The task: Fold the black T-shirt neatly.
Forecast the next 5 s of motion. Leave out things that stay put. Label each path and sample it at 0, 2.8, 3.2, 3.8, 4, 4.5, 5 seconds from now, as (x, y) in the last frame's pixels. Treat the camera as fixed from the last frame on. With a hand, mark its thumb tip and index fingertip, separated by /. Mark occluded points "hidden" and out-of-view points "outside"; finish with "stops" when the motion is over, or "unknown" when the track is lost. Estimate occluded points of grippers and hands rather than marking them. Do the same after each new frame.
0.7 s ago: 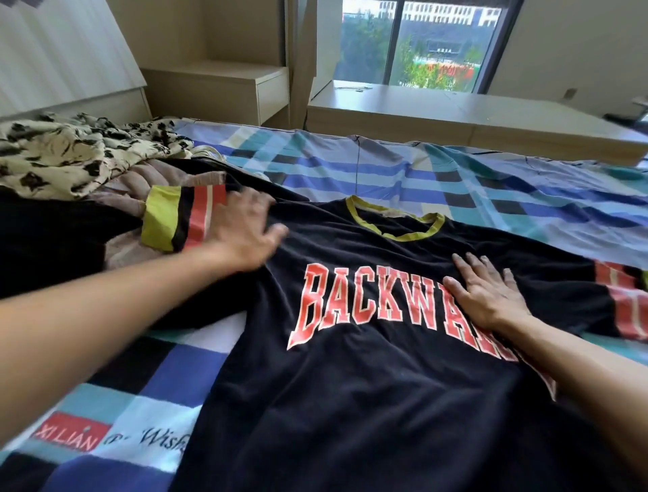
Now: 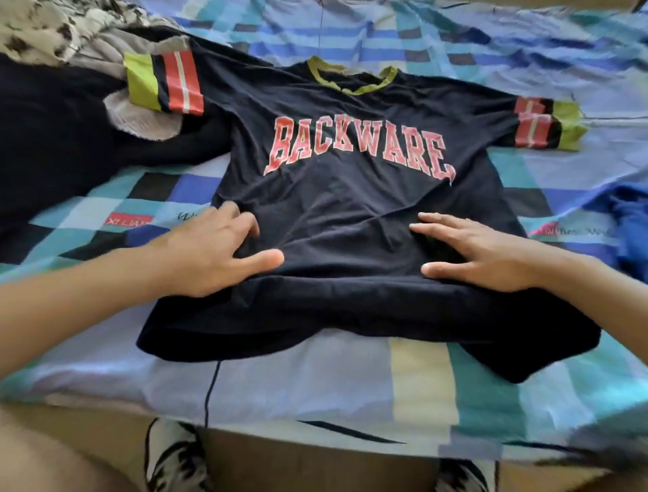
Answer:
black BACKWARE T-shirt: (359, 208) hidden hidden (355, 247) (355, 247) (361, 229) (351, 188)

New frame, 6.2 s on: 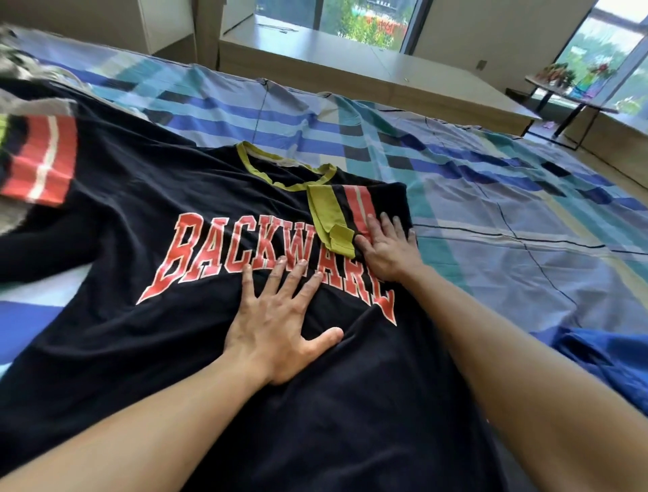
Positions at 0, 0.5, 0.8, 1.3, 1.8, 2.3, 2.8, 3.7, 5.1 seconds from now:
black BACKWARE T-shirt: (273, 314) (276, 318) (266, 311) (262, 306) (264, 311) (283, 314) (283, 316) (284, 303) outside
left hand: (341, 325)/(319, 263) (331, 319)/(316, 270) (125, 168)/(86, 150) outside (224, 118)/(233, 122) (256, 248)/(251, 213) (261, 221)/(262, 231) (252, 197)/(243, 176) outside
right hand: (358, 237)/(372, 215) (338, 254)/(359, 225) (335, 253)/(361, 225) (334, 253)/(360, 226) (334, 252)/(359, 226) (332, 250)/(364, 217) (340, 224)/(353, 202) (345, 206)/(345, 195) outside/(424, 480)

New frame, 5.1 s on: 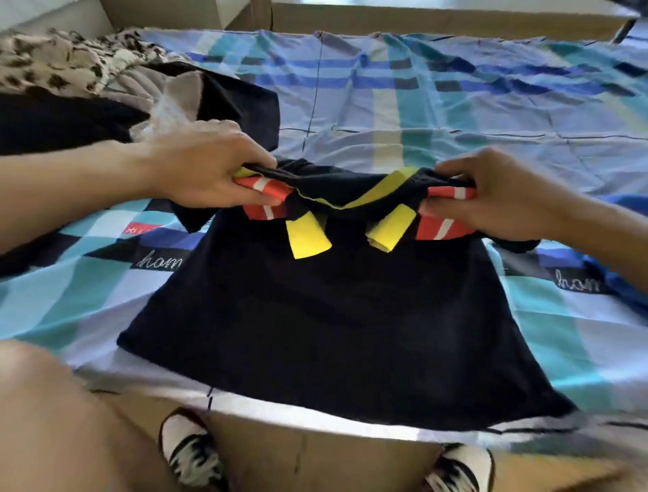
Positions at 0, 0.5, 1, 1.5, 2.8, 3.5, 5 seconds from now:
black BACKWARE T-shirt: (344, 289) (343, 293) (327, 279) (347, 250) (355, 251) (353, 269) (322, 248)
left hand: (286, 194)/(247, 189) (263, 288)/(235, 291) (266, 164)/(262, 177) (245, 113)/(244, 121) (204, 222)/(211, 214) (264, 197)/(264, 198) (373, 184)/(377, 195)
right hand: (419, 205)/(434, 209) (436, 322)/(452, 317) (436, 183)/(445, 204) (483, 147)/(484, 147) (497, 259)/(497, 249) (450, 222)/(453, 219) (394, 211)/(365, 160)

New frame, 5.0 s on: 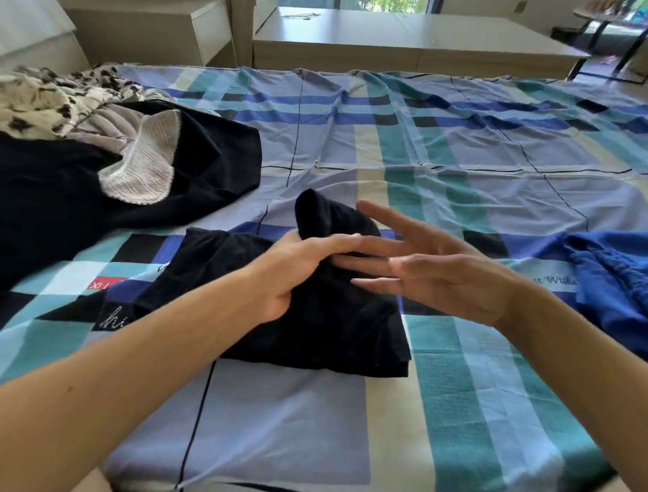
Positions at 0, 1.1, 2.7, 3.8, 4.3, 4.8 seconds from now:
black BACKWARE T-shirt: (309, 309) (249, 292) (476, 242) outside outside outside
left hand: (362, 238)/(366, 247) (260, 220)/(271, 197) (443, 250)/(415, 217) outside/(641, 249) (563, 238)/(549, 195) (330, 237)/(331, 216)
right hand: (386, 274)/(353, 214) (298, 370)/(276, 309) (554, 230)/(543, 200) outside outside (424, 210)/(430, 168)

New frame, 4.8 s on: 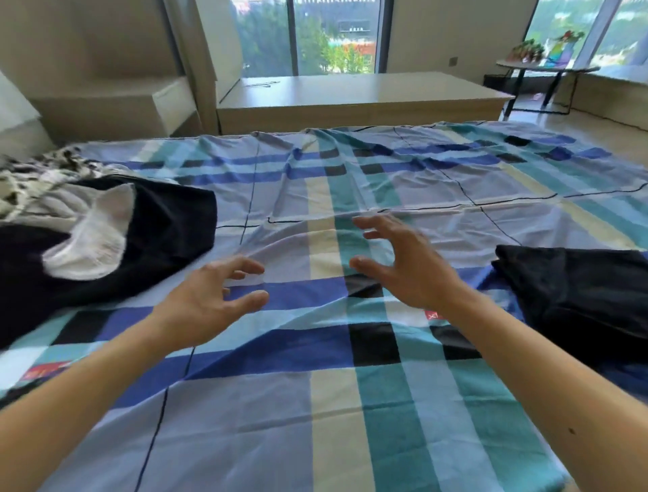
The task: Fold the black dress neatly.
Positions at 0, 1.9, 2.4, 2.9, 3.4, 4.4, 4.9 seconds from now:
black dress with beige knit top: (132, 233) (49, 290) (108, 300) (160, 309) (205, 316) (188, 339) (174, 328)
left hand: (266, 296)/(267, 275) (250, 312)/(259, 310) unknown

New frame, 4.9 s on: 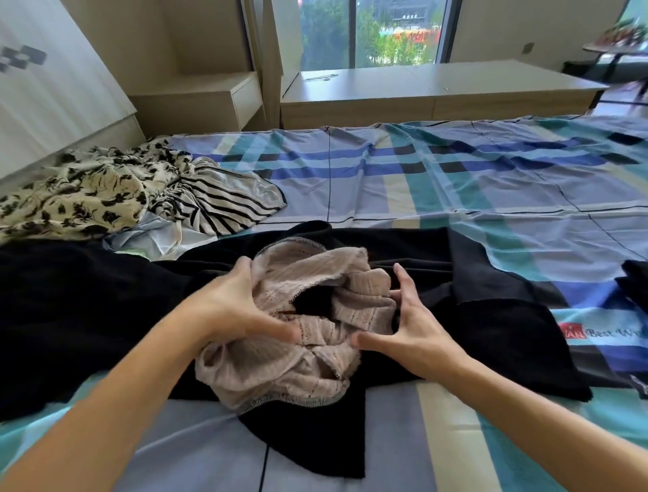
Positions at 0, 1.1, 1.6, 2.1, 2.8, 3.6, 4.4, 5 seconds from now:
black dress with beige knit top: (314, 325) (359, 336) (377, 353) (347, 343) (341, 301) (402, 304) (401, 256) (420, 307)
left hand: (305, 344)/(275, 269) (354, 272)/(373, 270) (381, 302)/(388, 312) (385, 309)/(408, 269) (464, 362)/(455, 348) (334, 370)/(341, 355) (290, 274)/(294, 261) (335, 330)/(315, 295)
right hand: (350, 341)/(392, 260) (480, 290)/(510, 255) (412, 371)/(392, 352) (398, 347)/(386, 351) (438, 248)/(419, 253) (512, 218)/(543, 175) (448, 139)/(436, 155) (473, 188)/(477, 204)

